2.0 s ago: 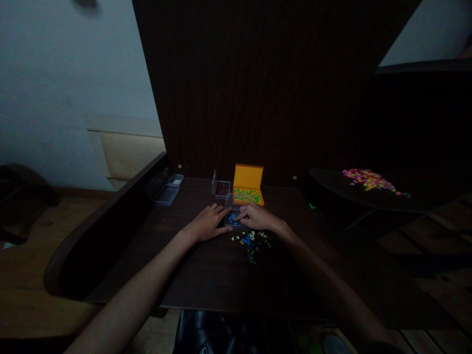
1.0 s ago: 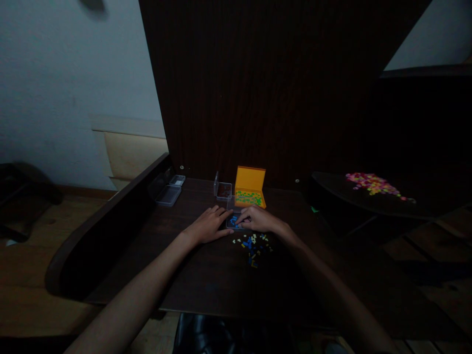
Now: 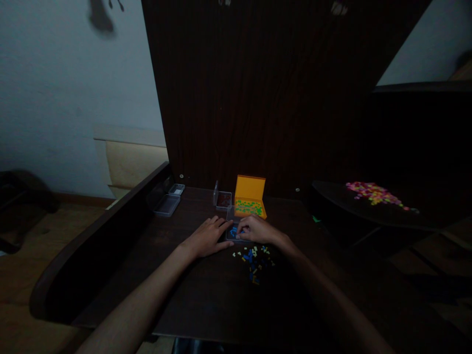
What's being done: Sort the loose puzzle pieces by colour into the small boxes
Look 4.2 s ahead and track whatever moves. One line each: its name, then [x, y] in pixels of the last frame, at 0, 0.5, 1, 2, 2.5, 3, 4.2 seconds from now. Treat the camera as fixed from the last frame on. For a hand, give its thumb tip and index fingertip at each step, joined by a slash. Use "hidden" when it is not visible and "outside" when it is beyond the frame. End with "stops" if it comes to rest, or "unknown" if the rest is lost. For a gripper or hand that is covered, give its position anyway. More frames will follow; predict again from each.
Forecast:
right hand: [239, 238]/[237, 237] [240, 240]/[238, 237] [241, 240]/[237, 238] [267, 254]/[267, 244] [266, 247]/[266, 249] [269, 249]/[267, 249] [267, 251]/[262, 249]

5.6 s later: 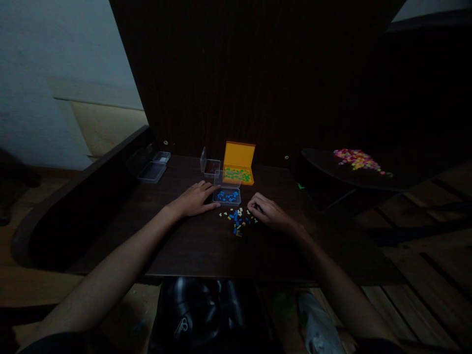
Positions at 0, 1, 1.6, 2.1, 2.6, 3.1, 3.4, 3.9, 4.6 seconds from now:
small blue puzzle piece: [249, 206] [246, 200] [227, 190] hidden hidden hidden hidden hidden hidden
right hand: [250, 209]/[249, 210] [248, 201]/[246, 201] [227, 193]/[224, 192] [235, 201]/[232, 202] [245, 211]/[241, 213] [242, 214]/[241, 217] [243, 214]/[238, 214] [245, 213]/[243, 217] [243, 215]/[238, 216]

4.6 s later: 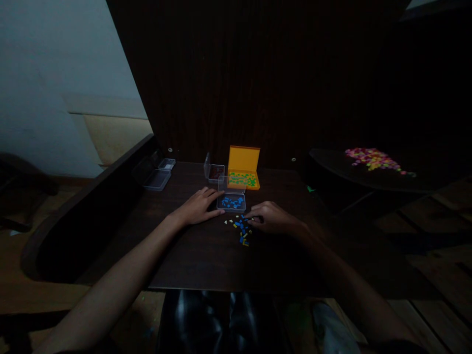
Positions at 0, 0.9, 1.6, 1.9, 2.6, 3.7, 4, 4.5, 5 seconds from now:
small blue puzzle piece: hidden hidden hidden hidden hidden [246, 219] [247, 213] [240, 200] [235, 198]
right hand: [250, 222]/[244, 223] [250, 223]/[242, 216] [246, 218]/[245, 221] [243, 219]/[244, 220] [246, 221]/[243, 222] [248, 222]/[247, 220] [250, 215]/[249, 215] [242, 201]/[241, 199] [236, 201]/[237, 196]

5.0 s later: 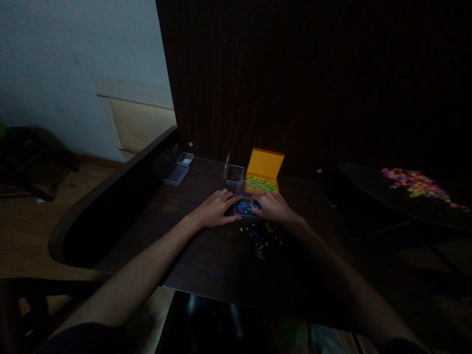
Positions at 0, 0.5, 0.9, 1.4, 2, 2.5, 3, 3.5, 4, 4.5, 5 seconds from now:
small blue puzzle piece: hidden hidden hidden hidden hidden [254, 233] [253, 219] [238, 209] hidden hidden hidden
left hand: [241, 219]/[242, 198] [241, 219]/[243, 198] [241, 219]/[242, 198] [242, 219]/[243, 198] [241, 219]/[242, 198] [241, 218]/[243, 198] [241, 219]/[243, 198] [241, 218]/[241, 201] [241, 218]/[243, 198] [241, 219]/[238, 207] [241, 218]/[239, 206]
right hand: [252, 207]/[253, 202] [259, 210]/[253, 207] [261, 211]/[252, 209] [261, 209]/[252, 205] [259, 208]/[252, 203] [259, 236]/[256, 234] [255, 222]/[255, 219] [242, 210]/[241, 213] [263, 230]/[258, 231] [262, 234]/[256, 232] [262, 232]/[260, 233]

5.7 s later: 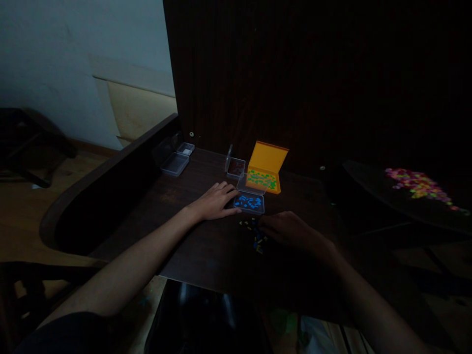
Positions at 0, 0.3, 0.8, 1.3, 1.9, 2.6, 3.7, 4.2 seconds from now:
small blue puzzle piece: [259, 225] [260, 224] [259, 205] [255, 201] [258, 203] hidden hidden hidden
right hand: [263, 228]/[260, 230] [265, 229]/[260, 230] [261, 208]/[259, 207] [259, 203]/[255, 203] [262, 206]/[258, 206] [258, 221]/[256, 222] [266, 230]/[261, 233] [263, 234]/[260, 238]

